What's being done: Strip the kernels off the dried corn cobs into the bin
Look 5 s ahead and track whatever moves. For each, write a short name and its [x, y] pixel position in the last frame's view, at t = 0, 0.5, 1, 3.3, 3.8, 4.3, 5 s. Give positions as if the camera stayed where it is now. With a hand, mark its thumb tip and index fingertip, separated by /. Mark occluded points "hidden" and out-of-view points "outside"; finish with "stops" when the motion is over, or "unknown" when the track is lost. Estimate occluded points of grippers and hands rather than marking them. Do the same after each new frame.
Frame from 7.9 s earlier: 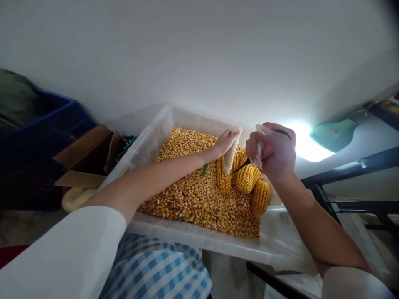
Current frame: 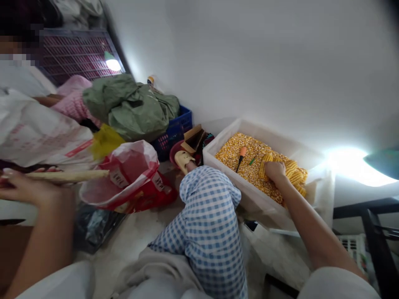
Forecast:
yellow corn cob: [265, 168] [265, 168] [264, 167] [263, 146] [245, 139] [245, 139] [242, 144]
small green tool: [252, 160] [252, 160] [252, 160] hidden hidden [246, 156] [249, 158]
right hand: [265, 164]/[268, 169] [283, 156]/[282, 156] [264, 152]/[271, 153] [278, 139]/[261, 147] [254, 143]/[250, 149] [242, 161]/[248, 153] [277, 151]/[280, 148]

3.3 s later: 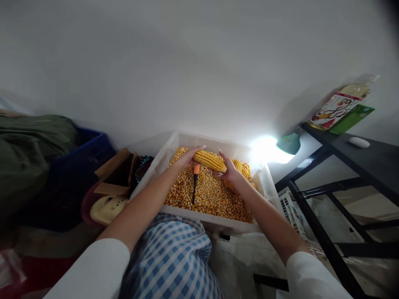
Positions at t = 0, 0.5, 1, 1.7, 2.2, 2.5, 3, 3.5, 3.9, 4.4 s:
yellow corn cob: [210, 160] [191, 158] [190, 160] [189, 167] [195, 170] [188, 165] [189, 163] [195, 162] [180, 172] [189, 158]
left hand: [204, 145]/[206, 151] [191, 138]/[191, 141] [199, 156]/[194, 149] [198, 176]/[186, 164] [204, 174]/[193, 165] [198, 167]/[182, 162] [203, 162]/[192, 157] [200, 162]/[193, 158] [199, 167]/[195, 163] [196, 155]/[190, 153]
right hand: [221, 151]/[209, 164] [201, 161]/[200, 168] [195, 185]/[199, 172] [224, 161]/[225, 156] [233, 161]/[233, 156] [206, 167]/[206, 166] [195, 186]/[200, 181] [197, 187]/[199, 185] [197, 187]/[198, 186] [197, 180]/[201, 181]

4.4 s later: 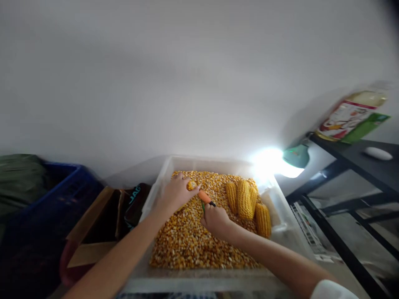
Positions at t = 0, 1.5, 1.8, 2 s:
yellow corn cob: [189, 188] [199, 202] [201, 205] [201, 202]
small green tool: [203, 208] hidden [204, 182] [205, 174]
left hand: [198, 187]/[190, 183] [197, 182]/[195, 186] [200, 183]/[197, 187] [202, 184]/[199, 188]
right hand: [202, 216]/[207, 213] [199, 182]/[197, 178] [203, 177]/[200, 174] [206, 171]/[204, 166]

